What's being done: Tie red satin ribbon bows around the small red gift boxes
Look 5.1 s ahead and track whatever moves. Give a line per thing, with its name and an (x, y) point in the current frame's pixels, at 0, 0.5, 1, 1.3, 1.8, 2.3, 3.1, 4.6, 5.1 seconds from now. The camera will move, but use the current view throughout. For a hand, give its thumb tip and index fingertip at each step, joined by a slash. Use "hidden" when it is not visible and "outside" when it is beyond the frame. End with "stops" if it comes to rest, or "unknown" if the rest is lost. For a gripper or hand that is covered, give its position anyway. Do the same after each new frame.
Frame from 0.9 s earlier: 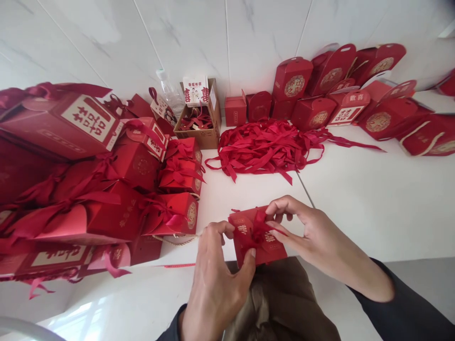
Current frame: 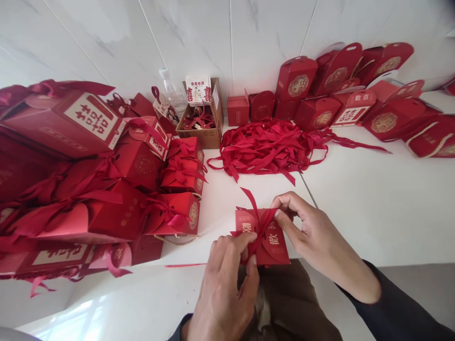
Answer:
small red gift box with gold characters: (262, 237) (264, 238) (262, 237) (261, 237) (265, 238) (267, 235) (268, 232) stops
red satin ribbon: (259, 232) (261, 233) (259, 232) (258, 232) (261, 235) (265, 228) (268, 227) stops
left hand: (245, 256)/(256, 238) (250, 260)/(256, 244) (254, 263)/(255, 262) (252, 262)/(257, 262) (258, 268)/(258, 277) (247, 232)/(249, 215) (235, 219)/(236, 211) (247, 225)/(252, 228) (244, 226)/(247, 222)
right hand: (274, 208)/(274, 215) (273, 206)/(270, 208) (269, 208)/(267, 213) (269, 207)/(266, 212) (270, 204)/(266, 209) (289, 244)/(300, 247) (307, 233)/(310, 255) (297, 226)/(298, 231) (300, 227)/(299, 231)

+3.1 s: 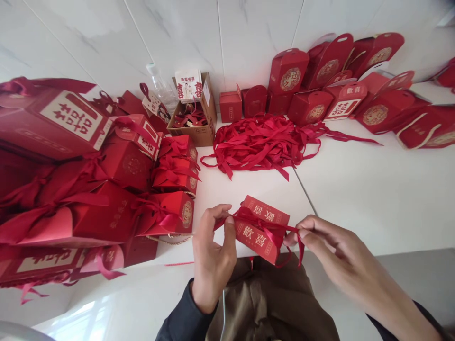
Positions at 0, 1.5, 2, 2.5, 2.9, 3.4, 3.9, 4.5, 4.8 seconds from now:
small red gift box with gold characters: (260, 228) (263, 229) (263, 229) (262, 229) (264, 231) (263, 232) (269, 233) (273, 233) (273, 233)
red satin ribbon: (260, 224) (263, 226) (263, 225) (262, 226) (264, 226) (263, 227) (271, 228) (277, 229) (275, 228)
left hand: (228, 217)/(229, 209) (239, 223)/(244, 225) (236, 224)/(239, 220) (232, 228)/(233, 234) (242, 226)/(245, 230) (239, 229)/(242, 232) (265, 236)/(267, 223) (261, 230)/(268, 225) (258, 229)/(264, 222)
right hand: (298, 228)/(302, 250) (288, 221)/(289, 226) (291, 222)/(291, 225) (294, 219)/(296, 224) (282, 223)/(284, 229) (285, 221)/(288, 231) (291, 219)/(288, 214) (301, 223)/(293, 212) (310, 214)/(307, 210)

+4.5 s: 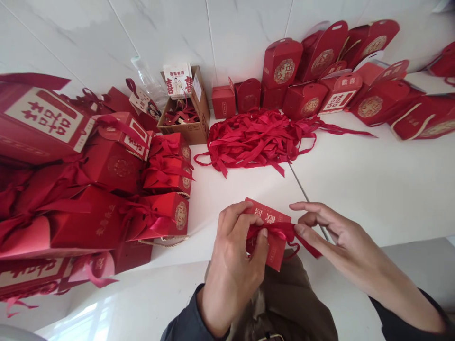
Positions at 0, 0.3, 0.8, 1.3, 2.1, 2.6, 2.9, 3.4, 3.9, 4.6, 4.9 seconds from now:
small red gift box with gold characters: (269, 233) (268, 233) (263, 235) (261, 233) (259, 236) (256, 237) (255, 232) (257, 229) (256, 227) (259, 232) (259, 235)
red satin ribbon: (272, 228) (271, 227) (263, 231) (259, 229) (256, 230) (255, 231) (252, 228) (252, 229) stops
left hand: (256, 230)/(263, 225) (253, 229)/(259, 222) (240, 235)/(246, 234) (241, 230)/(239, 228) (233, 231)/(242, 217) (235, 231)/(240, 232) (230, 231)/(233, 236) (235, 233)/(234, 219) (234, 229)/(231, 218) (237, 235)/(243, 232) (237, 238)/(244, 236)
right hand: (297, 221)/(289, 209) (306, 211)/(302, 208) (286, 231)/(289, 237) (280, 231)/(282, 234) (277, 233)/(278, 238) (277, 237)/(278, 226) (274, 239)/(274, 220) (264, 247)/(255, 242) (259, 254)/(255, 262) (281, 222)/(277, 214) (273, 223)/(271, 226)

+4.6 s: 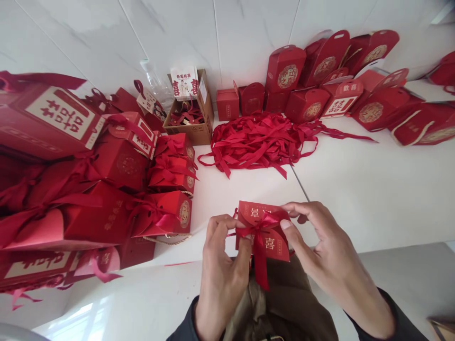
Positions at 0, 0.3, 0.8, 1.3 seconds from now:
left hand: (240, 233)/(246, 231) (240, 237)/(248, 234) (240, 236)/(250, 233) (253, 237)/(258, 226)
right hand: (284, 221)/(280, 214) (276, 222)/(274, 225) (279, 218)/(279, 222) (288, 223)/(283, 221)

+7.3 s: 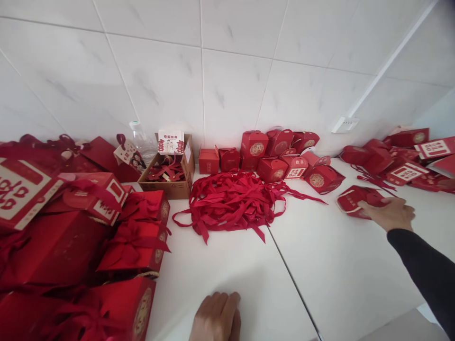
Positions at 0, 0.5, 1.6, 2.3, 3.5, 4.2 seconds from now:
red gift box with gold cord handle: (361, 202) (264, 252) (234, 284) (238, 292) (231, 303) (237, 306)
red satin ribbon: hidden hidden (277, 242) (273, 262) (225, 301) (220, 310)
left hand: (228, 303)/(239, 306) (223, 317)/(211, 281) (237, 337)/(210, 297) (232, 299)/(241, 282) (210, 326)/(203, 291) (213, 335)/(209, 298)
right hand: (363, 196)/(377, 197) (272, 281)/(288, 258) (273, 271)/(277, 273) (261, 279)/(262, 294) (222, 304)/(222, 310) (219, 306)/(226, 321)

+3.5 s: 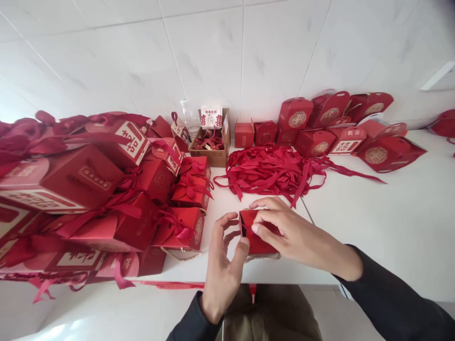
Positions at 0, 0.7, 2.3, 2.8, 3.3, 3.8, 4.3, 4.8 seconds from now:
red gift box with gold cord handle: (259, 234) (263, 236) (267, 234) (270, 234) (270, 234) (271, 234) (278, 249) (276, 257)
red satin ribbon: (255, 225) (251, 229) (243, 227) (255, 225) (259, 221) (265, 220) (282, 221) (268, 206)
left hand: (243, 235)/(239, 217) (246, 240)/(243, 221) (197, 224)/(194, 226) (248, 227)/(251, 223) (252, 219)/(256, 222) (257, 213)/(263, 224) (275, 227)/(283, 234) (277, 229)/(284, 215)
right hand: (253, 225)/(252, 232) (250, 225)/(255, 237) (299, 222)/(298, 230) (287, 223)/(293, 242) (288, 215)/(283, 213) (289, 214)/(281, 220) (301, 214)/(287, 204) (275, 234)/(255, 201)

